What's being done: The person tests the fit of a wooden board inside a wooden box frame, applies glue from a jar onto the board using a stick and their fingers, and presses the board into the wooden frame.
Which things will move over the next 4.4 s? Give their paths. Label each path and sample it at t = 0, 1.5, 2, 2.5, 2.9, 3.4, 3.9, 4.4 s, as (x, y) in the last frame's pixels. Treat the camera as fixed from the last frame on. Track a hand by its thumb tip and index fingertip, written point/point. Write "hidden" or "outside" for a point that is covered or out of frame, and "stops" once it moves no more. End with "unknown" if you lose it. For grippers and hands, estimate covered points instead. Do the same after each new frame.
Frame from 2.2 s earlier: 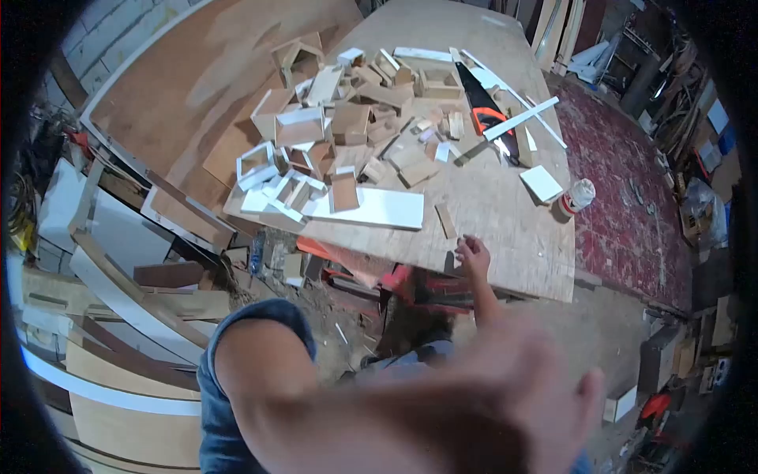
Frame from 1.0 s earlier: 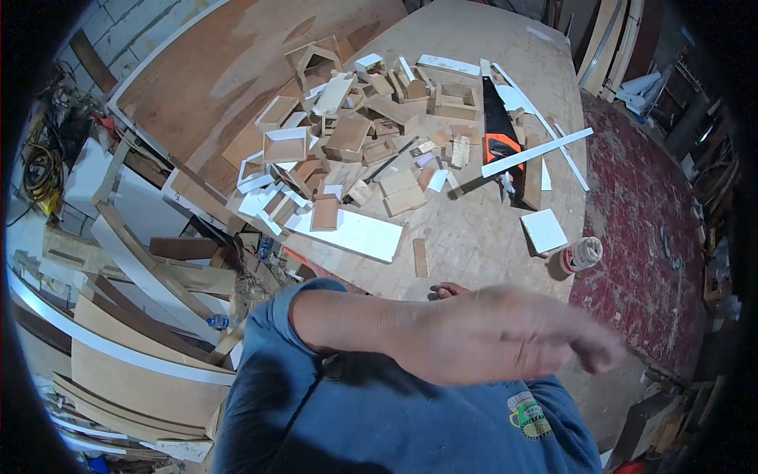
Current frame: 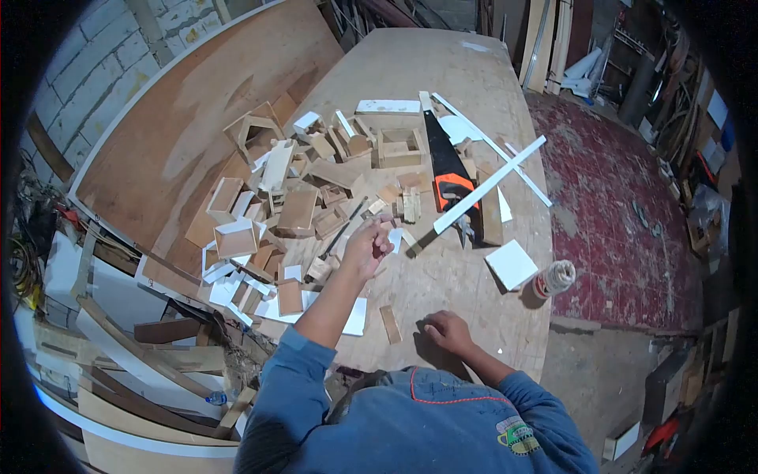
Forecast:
square wooden box frame: (398, 146) (402, 139) (398, 146) (432, 276) (446, 314) (463, 327) (456, 317) (452, 313)
left hand: (378, 222)/(389, 215) (407, 159)/(405, 153) (393, 176)/(401, 164) (417, 314)/(429, 302) (436, 343)/(440, 340) (459, 351)/(462, 342) (435, 331)/(423, 310) (435, 334)/(418, 307)
right hand: (427, 330)/(427, 318) (428, 302)/(428, 279) (429, 303)/(434, 277) (433, 315)/(437, 293) (483, 399)/(469, 393) (514, 365)/(519, 366) (482, 335)/(491, 305) (482, 325)/(486, 295)

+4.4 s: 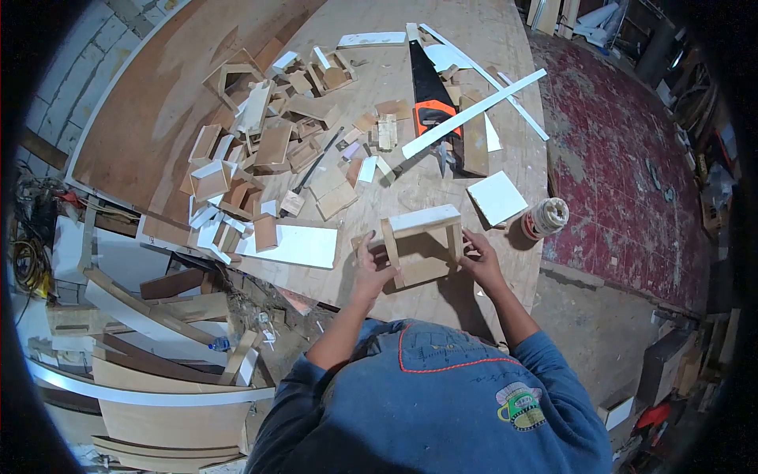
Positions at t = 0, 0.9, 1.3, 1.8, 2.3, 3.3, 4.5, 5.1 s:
square wooden box frame: (422, 246) (416, 236) (419, 236) (419, 239) (419, 239) (419, 239) (418, 236) (385, 248)
square white-faced wooden board: (497, 198) (497, 198) (497, 198) (497, 194) (449, 218) (423, 238) (423, 237) (368, 247)
left hand: (399, 267)/(383, 238) (401, 242)/(388, 234) (395, 240)/(387, 229) (403, 257)/(384, 233) (391, 251)/(384, 243) (389, 255)/(381, 243) (403, 255)/(400, 241) (335, 234)/(376, 248)
right hand: (457, 263)/(462, 228) (453, 254)/(458, 230) (462, 248)/(462, 239) (489, 214)/(493, 193) (474, 223)/(474, 211) (443, 245)/(458, 221) (448, 244)/(445, 235) (383, 283)/(377, 251)

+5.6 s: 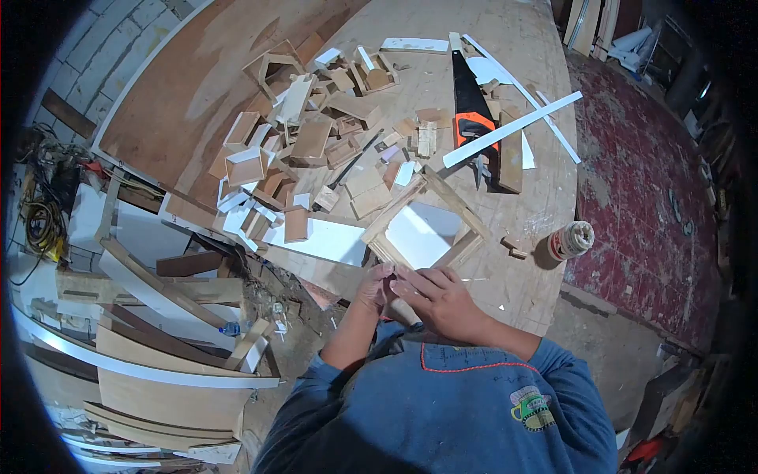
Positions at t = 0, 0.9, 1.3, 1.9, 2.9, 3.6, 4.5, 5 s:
square wooden box frame: (424, 232) (460, 273) (450, 281) (463, 273) (466, 283) (479, 274) (472, 271) (472, 271)
square white-faced wooden board: (423, 235) (457, 276) (449, 282) (459, 276) (463, 285) (476, 276) (467, 273) (469, 272)
left hand: (387, 267)/(404, 253) (413, 246)/(433, 261) (429, 253)/(436, 262) (426, 245)/(440, 263) (422, 272)/(441, 277) (447, 283)/(451, 272) (441, 293)/(449, 284) (436, 267)/(453, 270)
right hand: (420, 305)/(401, 283) (491, 274)/(491, 256) (478, 272)/(477, 255) (494, 271)/(497, 255) (497, 286)/(501, 269) (514, 277)/(516, 260) (504, 266)/(506, 251) (501, 268)/(503, 253)

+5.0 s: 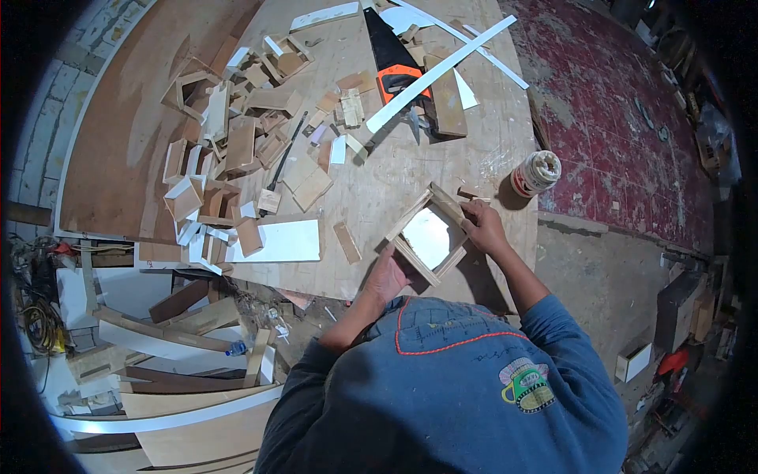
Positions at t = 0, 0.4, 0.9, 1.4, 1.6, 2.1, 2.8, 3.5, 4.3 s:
square wooden box frame: (431, 235) (428, 234) (414, 206) (411, 232) (404, 243) (398, 258) (398, 257) (415, 254) (415, 253)
square white-faced wooden board: (428, 237) (426, 237) (412, 205) (408, 231) (406, 239) (394, 259) (394, 258) (410, 251) (412, 251)
left hand: (389, 241)/(410, 238) (410, 261)/(410, 245) (388, 248)/(390, 224) (383, 241)/(381, 213) (373, 239)/(374, 227) (367, 253)/(370, 237) (369, 258)/(372, 242) (381, 258)/(381, 239) (386, 245)/(389, 226)
right hand: (463, 223)/(461, 206) (463, 222)/(461, 205) (459, 213)/(456, 176) (451, 226)/(441, 185) (458, 220)/(438, 198) (447, 243)/(433, 235) (449, 234)/(436, 229) (456, 222)/(437, 227) (452, 232)/(423, 237)

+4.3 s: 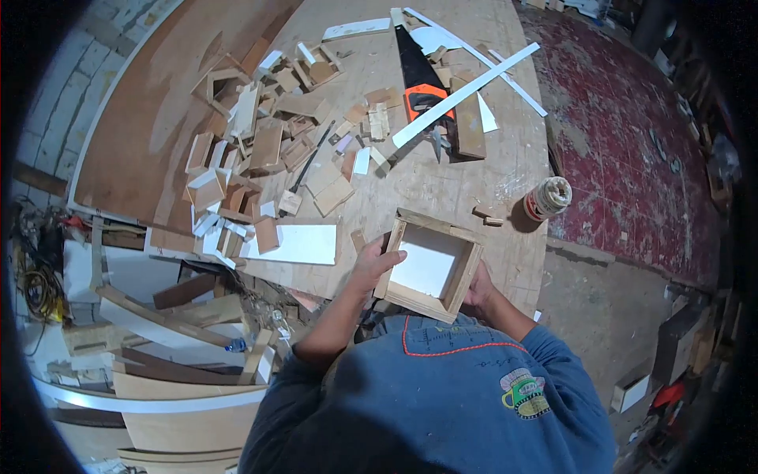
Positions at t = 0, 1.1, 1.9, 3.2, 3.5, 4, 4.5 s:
square wooden box frame: (429, 264) (440, 254) (441, 259) (443, 252) (440, 248) stops
square white-faced wooden board: (426, 262) (436, 249) (438, 255) (440, 247) (437, 244) stops
left hand: (403, 253)/(406, 236) (415, 245)/(415, 229) (415, 251)/(416, 236) (415, 240)/(417, 219) (413, 237)/(414, 219) (411, 234)/(414, 216) (414, 234)/(413, 212)
right hand: (465, 248)/(437, 250) (473, 240)/(446, 240) (474, 237)/(450, 237) (479, 236)/(455, 234) (475, 236)/(455, 235) (474, 239)/(454, 237) (488, 225)/(459, 227)

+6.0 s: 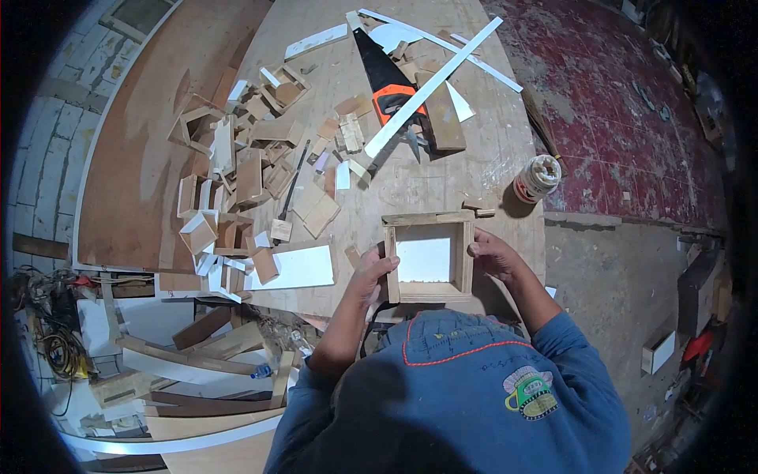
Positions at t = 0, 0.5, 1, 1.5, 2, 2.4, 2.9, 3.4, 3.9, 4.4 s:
square wooden box frame: (429, 256) (425, 253) (417, 239) (415, 238) (415, 245) (424, 248) (431, 236) (406, 243) (400, 232) (408, 253)
square white-faced wooden board: (424, 256) (422, 254) (413, 244) (411, 243) (411, 252) (418, 254) (425, 242) (433, 236) (418, 227) (418, 227)
left hand: (395, 260)/(403, 243) (392, 254)/(400, 246) (386, 240)/(394, 235) (386, 240)/(389, 233) (379, 249)/(390, 243) (393, 246)/(399, 243) (407, 251)/(383, 224) (384, 269)/(382, 250) (379, 247)/(376, 229) (376, 253)/(375, 241)
right hand: (472, 246)/(451, 230) (464, 236)/(447, 228) (454, 225)/(447, 211) (453, 223)/(446, 207) (464, 216)/(440, 224) (459, 221)/(439, 227) (469, 208)/(445, 214) (457, 216)/(447, 216) (432, 236)/(419, 207) (439, 277)/(420, 271)

